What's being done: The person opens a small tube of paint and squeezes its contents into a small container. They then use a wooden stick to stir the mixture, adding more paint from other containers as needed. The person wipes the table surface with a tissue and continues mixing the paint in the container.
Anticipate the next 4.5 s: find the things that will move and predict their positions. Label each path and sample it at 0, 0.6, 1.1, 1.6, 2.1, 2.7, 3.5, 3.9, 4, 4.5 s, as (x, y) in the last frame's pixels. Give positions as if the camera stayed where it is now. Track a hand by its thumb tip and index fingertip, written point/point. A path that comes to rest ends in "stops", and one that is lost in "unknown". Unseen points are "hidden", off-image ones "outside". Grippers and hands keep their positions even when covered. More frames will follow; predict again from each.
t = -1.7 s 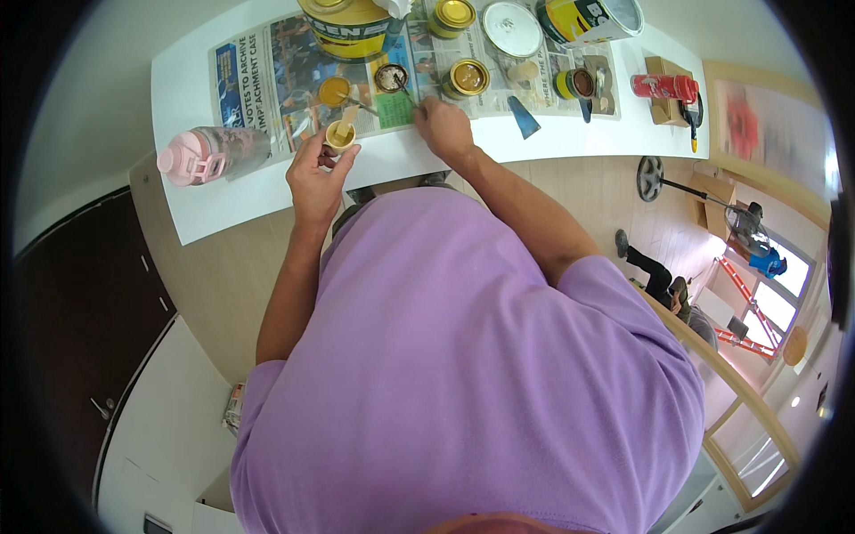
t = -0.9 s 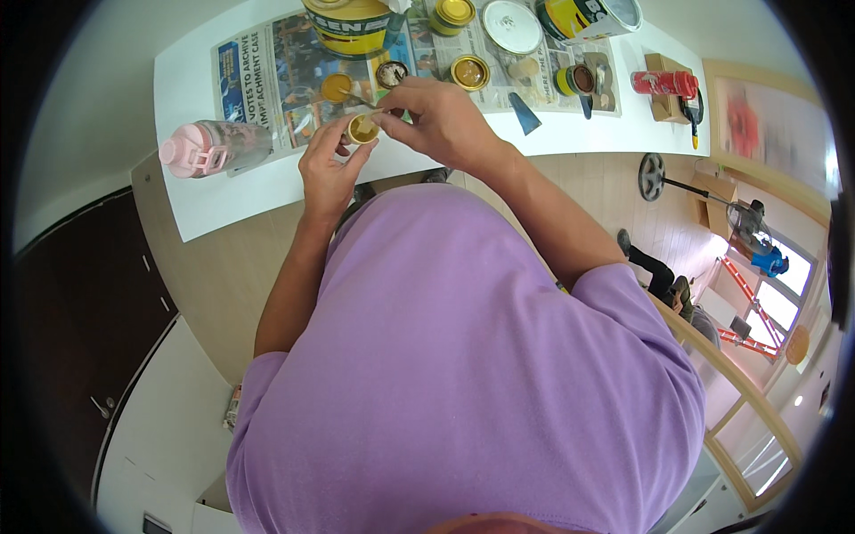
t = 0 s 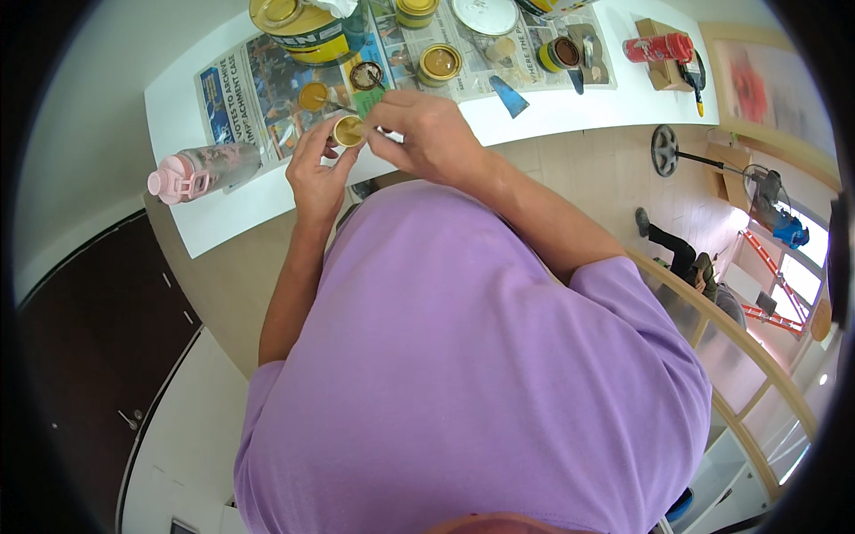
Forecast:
small cup of ochre paint: (347, 132) (356, 126) (359, 123) (363, 117) (367, 115) (373, 116) (385, 112) stops
flat wooden stirring stick: (359, 127) (377, 114) (381, 111) (387, 110) (386, 107) (393, 111) (413, 97) (408, 111) (415, 99) (413, 100)
left hand: (354, 144)/(339, 112) (364, 139)/(348, 108) (365, 138)/(352, 102) (371, 132)/(357, 98) (375, 130)/(362, 94) (377, 131)/(368, 93) (386, 127)/(378, 91) stops
right hand: (370, 133)/(375, 127) (383, 123)/(389, 118) (391, 117)/(397, 113) (395, 112)/(401, 106) (395, 109)/(397, 101) (405, 113)/(407, 107) (421, 108)/(425, 101) stops

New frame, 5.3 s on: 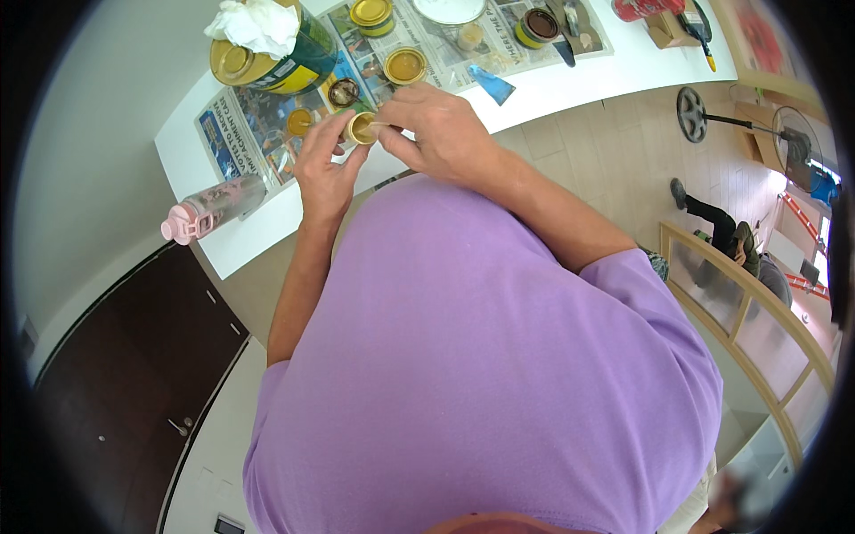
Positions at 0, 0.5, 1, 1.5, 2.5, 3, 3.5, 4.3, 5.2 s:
small cup of ochre paint: (362, 128) (363, 128) (363, 128) (365, 130) (373, 128) (376, 130) (329, 133) (307, 176) (492, 207)
flat wooden stirring stick: (373, 127) (374, 130) (374, 130) (375, 128) (387, 127) (396, 124) (331, 121) (302, 161) (499, 190)
left hand: (367, 142)/(351, 110) (363, 142)/(351, 108) (365, 142)/(351, 108) (368, 142)/(356, 110) (379, 143)/(364, 109) (383, 142)/(370, 113) (353, 138)/(331, 120) (324, 180)/(309, 165) (496, 221)/(501, 197)
right hand: (383, 125)/(388, 119) (384, 130)/(390, 124) (385, 129)/(388, 123) (389, 127)/(391, 121) (396, 129)/(400, 121) (397, 136)/(406, 118) (520, 101)/(526, 103) (401, 112)/(403, 109) (511, 330)/(506, 338)

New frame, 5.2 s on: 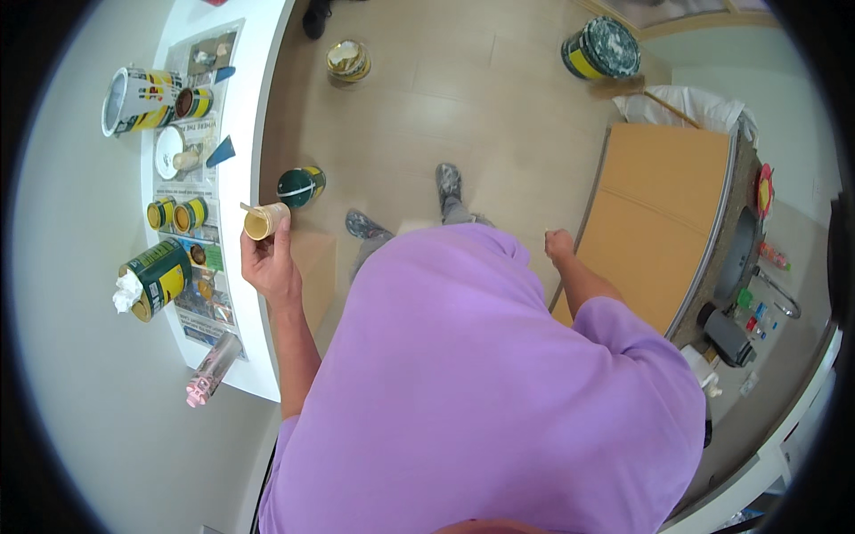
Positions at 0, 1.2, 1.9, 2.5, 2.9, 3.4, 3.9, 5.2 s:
small cup of ochre paint: (263, 222) outside outside outside (566, 57) (556, 181) (543, 266) (412, 342)
flat wooden stirring stick: (250, 210) outside outside (589, 9) (587, 65) (564, 200) (552, 310) (393, 368)
thin small paintbrush: hidden hidden hidden (579, 45) (605, 96) (570, 231) hidden (376, 373)
left hand: (283, 222)/(263, 208) outside outside outside (548, 57)/(582, 58) (538, 175)/(572, 184) (533, 255)/(552, 272) (416, 328)/(404, 353)
right hand: (541, 230)/(544, 241) (498, 104)/(496, 106) (480, 179)/(476, 179) (577, 36)/(584, 51) (593, 76)/(595, 89) (564, 213)/(563, 218) (547, 312)/(542, 316) (392, 362)/(385, 361)

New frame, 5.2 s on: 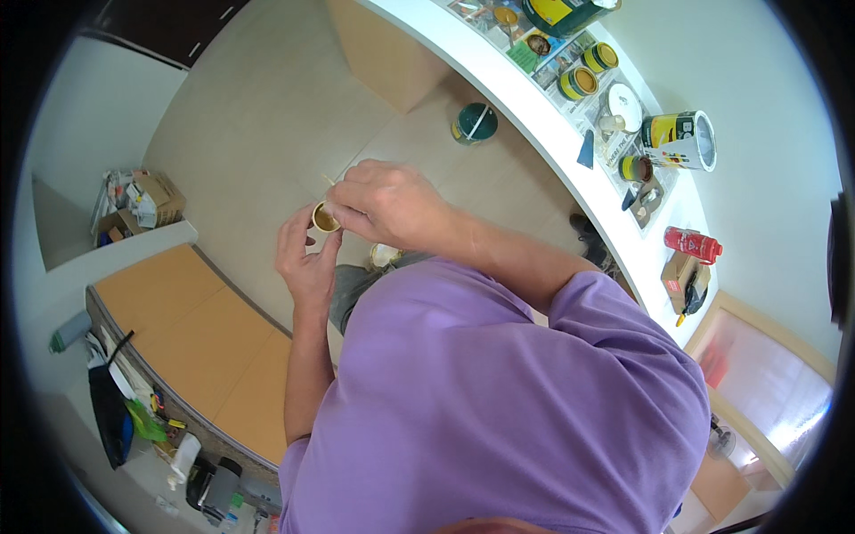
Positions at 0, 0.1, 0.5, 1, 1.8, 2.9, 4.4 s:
small cup of ochre paint: (325, 218) (330, 200) (369, 143) (390, 124) (405, 117) (415, 125) (412, 120)
flat wooden stirring stick: (330, 210) (337, 185) (374, 124) (397, 116) (410, 114) (425, 122) (419, 123)
thin small paintbrush: (331, 183) (341, 163) (382, 113) (403, 105) (413, 106) (432, 114) (425, 115)
left hand: (337, 228)/(318, 204) (342, 213)/(324, 186) (370, 155)/(365, 130) (390, 134)/(387, 117) (408, 128)/(403, 112) (414, 134)/(412, 118) (411, 127)/(410, 111)
right hand: (340, 214)/(342, 204) (346, 195)/(350, 186) (377, 130)/(381, 123) (400, 116)/(402, 114) (410, 115)/(418, 114) (430, 125)/(432, 123) (424, 127)/(427, 124)

